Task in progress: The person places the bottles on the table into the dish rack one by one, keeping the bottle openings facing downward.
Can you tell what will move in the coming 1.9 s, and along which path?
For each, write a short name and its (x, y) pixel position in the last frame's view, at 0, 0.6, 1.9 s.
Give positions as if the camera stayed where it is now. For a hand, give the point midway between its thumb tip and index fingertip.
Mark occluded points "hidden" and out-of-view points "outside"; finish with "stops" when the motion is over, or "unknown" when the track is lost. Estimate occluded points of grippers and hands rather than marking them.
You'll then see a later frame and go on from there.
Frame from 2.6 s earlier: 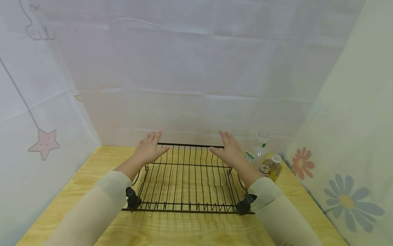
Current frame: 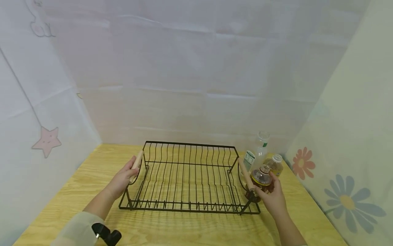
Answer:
brown-labeled plastic bottle: (260, 183) (263, 179) (252, 154)
right hand: (269, 180) (271, 176) (264, 144)

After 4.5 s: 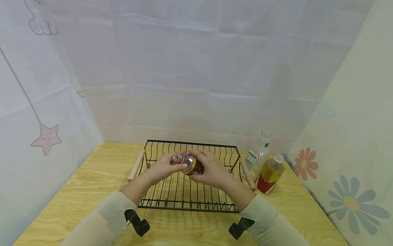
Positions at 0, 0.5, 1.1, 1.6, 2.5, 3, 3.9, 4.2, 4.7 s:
brown-labeled plastic bottle: (192, 165) (192, 165) (192, 162) (189, 155) (193, 153) (195, 155) (194, 155) (188, 151) (178, 151)
left hand: (190, 159) (190, 159) (185, 156) (178, 153) (182, 157) (186, 164) (145, 157) (142, 160) (141, 160)
right hand: (192, 164) (193, 165) (197, 159) (208, 150) (213, 145) (214, 141) (202, 139) (196, 134) (185, 135)

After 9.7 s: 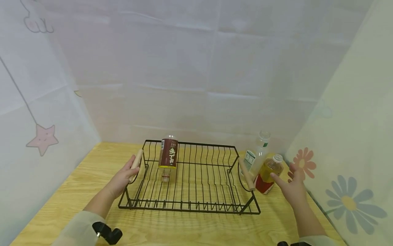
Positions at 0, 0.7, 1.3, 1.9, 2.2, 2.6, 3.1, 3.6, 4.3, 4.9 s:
yellow and red labeled plastic bottle: (268, 174) (269, 174) (270, 174) (279, 172) (281, 163) (275, 151) (257, 145) (237, 144) (221, 149) (208, 155)

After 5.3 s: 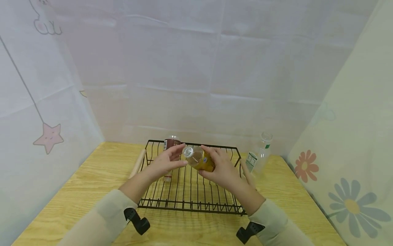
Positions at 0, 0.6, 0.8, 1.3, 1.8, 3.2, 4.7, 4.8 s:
left hand: (189, 154) (196, 157) (195, 157) (188, 154) (185, 152) (188, 156) (144, 158) (144, 159)
right hand: (204, 160) (200, 164) (199, 163) (210, 156) (218, 151) (223, 145) (211, 139) (208, 140)

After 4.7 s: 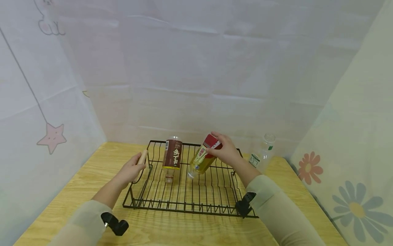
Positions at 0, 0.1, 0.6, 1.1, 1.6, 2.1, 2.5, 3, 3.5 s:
right hand: (213, 140) (210, 141) (206, 143) (201, 144) (204, 142) (205, 141) (207, 141) stops

